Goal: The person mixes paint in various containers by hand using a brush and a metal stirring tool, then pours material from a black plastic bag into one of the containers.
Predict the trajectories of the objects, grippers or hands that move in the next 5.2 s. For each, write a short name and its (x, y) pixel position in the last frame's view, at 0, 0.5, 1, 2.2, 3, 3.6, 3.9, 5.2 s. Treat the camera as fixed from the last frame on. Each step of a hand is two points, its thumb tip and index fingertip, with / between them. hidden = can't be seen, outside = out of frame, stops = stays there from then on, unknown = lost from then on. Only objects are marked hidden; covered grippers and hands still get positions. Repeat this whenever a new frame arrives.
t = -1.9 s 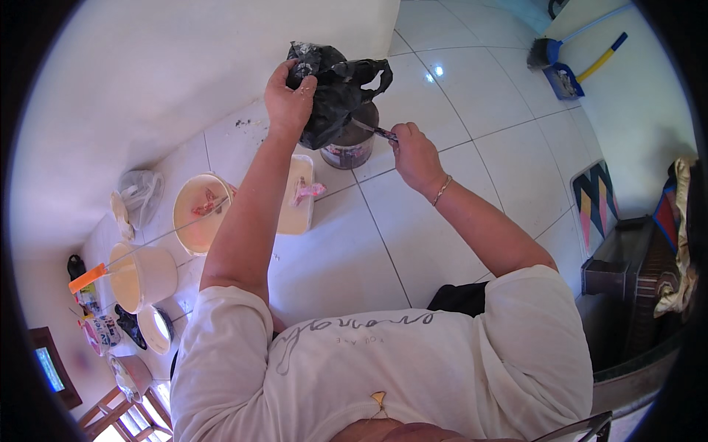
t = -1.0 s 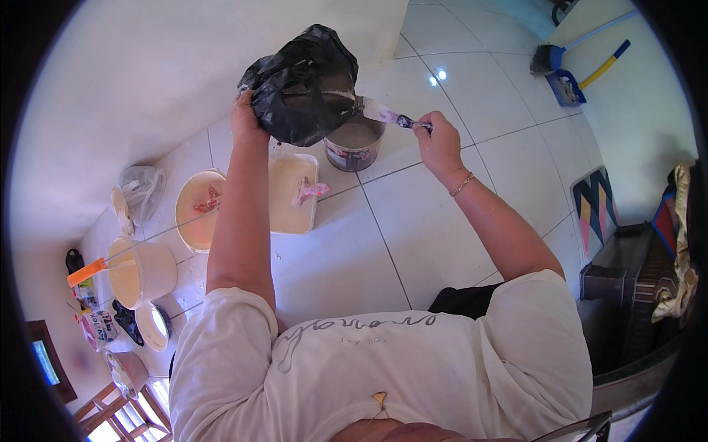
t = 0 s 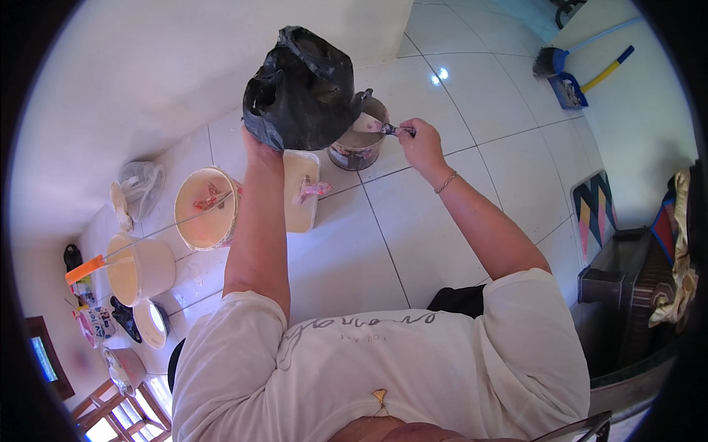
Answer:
black plastic bag: (301, 92) (281, 74) (274, 77) (340, 84) (342, 106) (358, 110) (346, 68) (144, 106)
putty knife with dark handle: (385, 128) (380, 119) (377, 126) (397, 148) stops
small gray bucket: (358, 137) (358, 137) (351, 134) (368, 163) stops
left hand: (252, 101)/(266, 87) (229, 76)/(244, 60) (218, 75)/(234, 57) (295, 94)/(308, 71) (308, 106)/(326, 86) (317, 94)/(347, 84) (312, 89)/(334, 93) (130, 72)/(121, 85)
right hand: (400, 131)/(404, 128) (383, 109)/(398, 112) (383, 137)/(381, 142) (358, 50)/(379, 28) (329, 63)/(355, 67) (347, 93)/(366, 80) (368, 35)/(380, 24) (301, 34)/(309, 5)

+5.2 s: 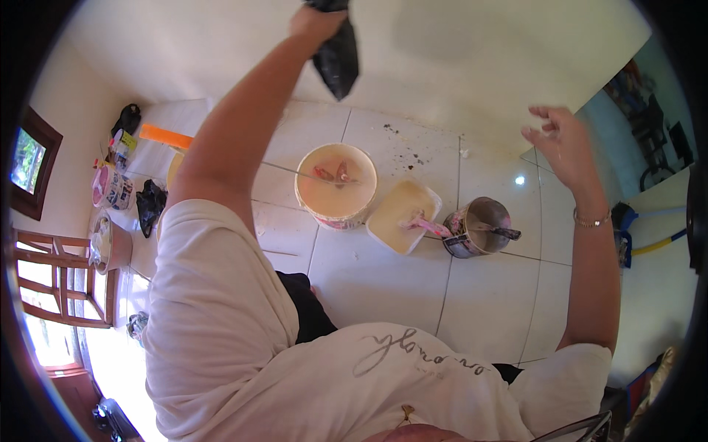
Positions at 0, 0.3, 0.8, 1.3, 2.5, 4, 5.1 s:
black plastic bag: (335, 53) (257, 109) (265, 115) stops
round paint bucket with printed label: (335, 186) (335, 186) (335, 186) (335, 186) (335, 186) (270, 186) (269, 174)
metal stirrer with orange handle: (263, 164) (263, 164) (263, 164) (263, 164) (263, 164) (209, 153) (212, 154)
left hand: (344, 15)/(319, 16) (253, 73)/(229, 87) (345, 95)/(342, 77) (338, 217)/(350, 196) (318, 219)/(319, 215) (228, 200)/(227, 210) (380, 208)/(373, 204)
right hand: (529, 128)/(537, 107) (533, 180)/(539, 167) (532, 281)/(537, 274) (518, 295)/(522, 293) (448, 294)/(447, 296) (446, 280)/(447, 279) (456, 310)/(480, 280)

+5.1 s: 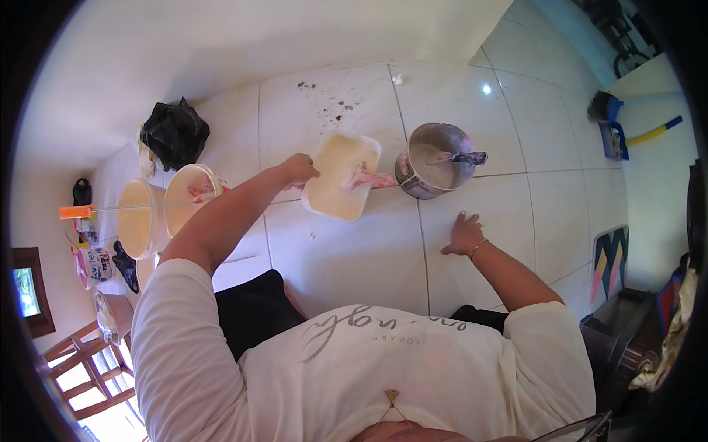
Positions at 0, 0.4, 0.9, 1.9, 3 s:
rectangular plastic paint tub: (341, 177) (344, 176) (347, 185) (294, 123) (333, 68)
pink-handled paintbrush: (370, 178) (371, 178) (376, 174) (318, 86) (333, 47)
left hand: (321, 174)/(316, 171) (315, 175)/(314, 167) (315, 190)/(320, 180) (266, 158)/(268, 143) (285, 120)/(285, 105)
right hand: (445, 253)/(463, 212) (444, 251)/(462, 213) (444, 251)/(463, 212) (439, 210)/(464, 195) (430, 227)/(453, 200)

